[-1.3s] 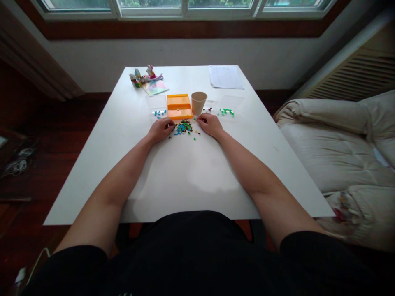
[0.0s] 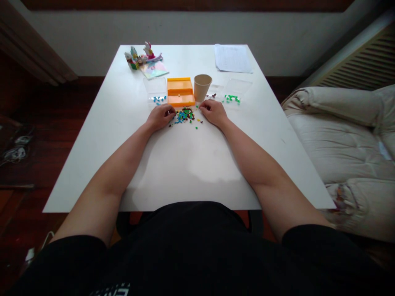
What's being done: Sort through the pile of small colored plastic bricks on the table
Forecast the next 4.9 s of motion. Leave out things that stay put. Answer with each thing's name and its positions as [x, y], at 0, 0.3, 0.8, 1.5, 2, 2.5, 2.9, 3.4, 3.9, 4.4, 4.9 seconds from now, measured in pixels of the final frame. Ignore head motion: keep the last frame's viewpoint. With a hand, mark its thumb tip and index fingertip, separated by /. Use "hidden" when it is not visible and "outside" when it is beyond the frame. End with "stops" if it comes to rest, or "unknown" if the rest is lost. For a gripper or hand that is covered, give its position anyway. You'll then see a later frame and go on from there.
right hand: [200, 108]/[200, 109] [199, 108]/[199, 109] [200, 108]/[199, 110] [201, 109]/[199, 110] [200, 110]/[198, 111] [200, 110]/[198, 111] [199, 111]/[197, 113] [196, 114]/[193, 115] [201, 113]/[199, 115] [199, 119]/[199, 119] [198, 116]/[195, 116]

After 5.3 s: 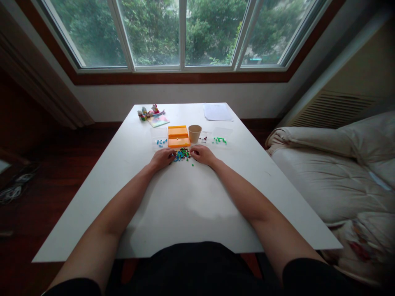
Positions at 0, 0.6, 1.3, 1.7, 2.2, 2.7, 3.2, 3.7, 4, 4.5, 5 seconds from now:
small blue plastic brick: [175, 154] [166, 144] hidden hidden hidden hidden hidden hidden hidden hidden hidden
small blue plastic brick: hidden hidden hidden hidden [171, 155] [172, 153] [169, 149] [154, 142] hidden hidden hidden
left hand: [175, 157]/[176, 156] [166, 147]/[166, 145] [168, 150]/[169, 150] [169, 151]/[170, 152] [170, 157]/[172, 155] [170, 155]/[172, 155] [168, 151]/[169, 151] [154, 143]/[154, 143] [152, 143]/[152, 143] [157, 145]/[156, 145] [155, 146]/[155, 144]

